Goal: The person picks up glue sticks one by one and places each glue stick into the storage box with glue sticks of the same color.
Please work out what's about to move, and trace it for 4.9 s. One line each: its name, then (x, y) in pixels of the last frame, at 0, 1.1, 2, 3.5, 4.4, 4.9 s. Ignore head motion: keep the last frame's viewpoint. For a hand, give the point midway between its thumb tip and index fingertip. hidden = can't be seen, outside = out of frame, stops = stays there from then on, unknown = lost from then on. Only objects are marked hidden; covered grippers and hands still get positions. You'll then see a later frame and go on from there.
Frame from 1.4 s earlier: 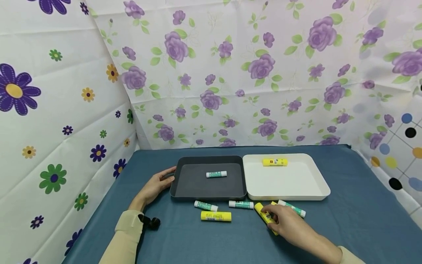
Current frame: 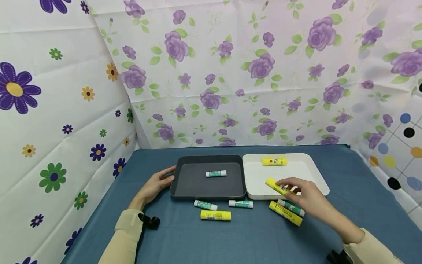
yellow glue stick: (280, 188) (289, 165) (281, 160) (272, 167) stops
right hand: (275, 188) (285, 163) (277, 158) (268, 165) (270, 165) (271, 160)

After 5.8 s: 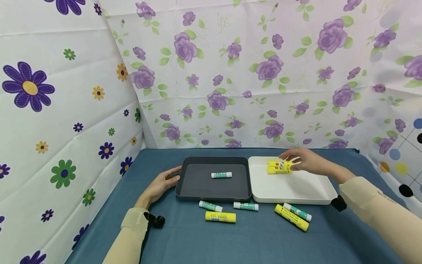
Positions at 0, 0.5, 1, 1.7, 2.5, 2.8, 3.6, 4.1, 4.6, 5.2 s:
right hand: (279, 163) (271, 166) (264, 173) (251, 189) (235, 211) (231, 210) (223, 213) (221, 214) (221, 214) (225, 212)

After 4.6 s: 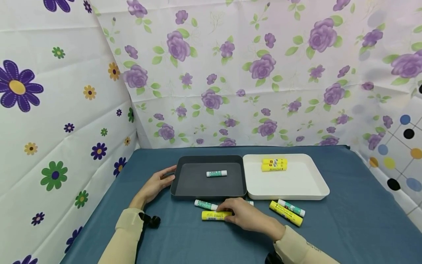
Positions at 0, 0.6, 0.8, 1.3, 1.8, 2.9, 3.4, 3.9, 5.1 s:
yellow glue stick: (217, 216) (221, 213) (224, 210) (237, 202) (251, 189) (277, 166) (279, 164) (279, 165) (283, 170)
right hand: (217, 213) (221, 210) (224, 208) (236, 200) (252, 188) (276, 166) (279, 163) (279, 163) (284, 168)

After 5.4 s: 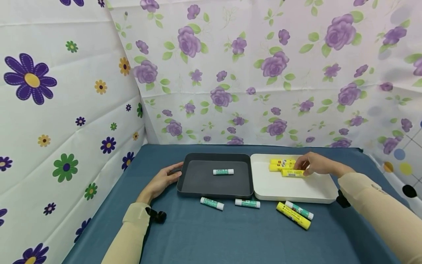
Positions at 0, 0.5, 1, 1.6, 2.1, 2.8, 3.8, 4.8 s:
right hand: (294, 171) (295, 170) (294, 166) (287, 161) (276, 170) (252, 190) (221, 202) (214, 208)

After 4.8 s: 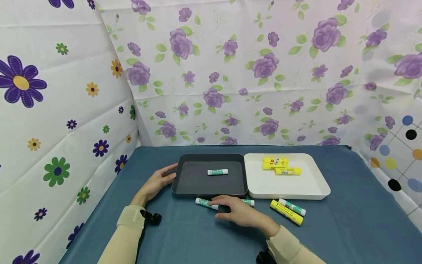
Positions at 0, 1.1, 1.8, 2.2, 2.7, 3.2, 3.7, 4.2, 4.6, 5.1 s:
green and white glue stick: (207, 203) (217, 214) (217, 215) (217, 213) (217, 188) (218, 169) (219, 159) (217, 159) (217, 160) (218, 164)
right hand: (209, 208) (220, 215) (216, 212) (215, 210) (217, 187) (219, 168) (219, 158) (217, 157) (218, 159) (218, 161)

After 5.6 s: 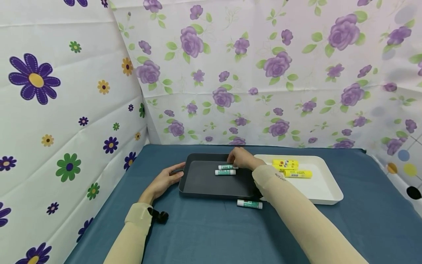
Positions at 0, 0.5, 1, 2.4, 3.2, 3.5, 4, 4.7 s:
right hand: (228, 163) (230, 161) (229, 160) (246, 170) (254, 191) (255, 197) (254, 204) (252, 208)

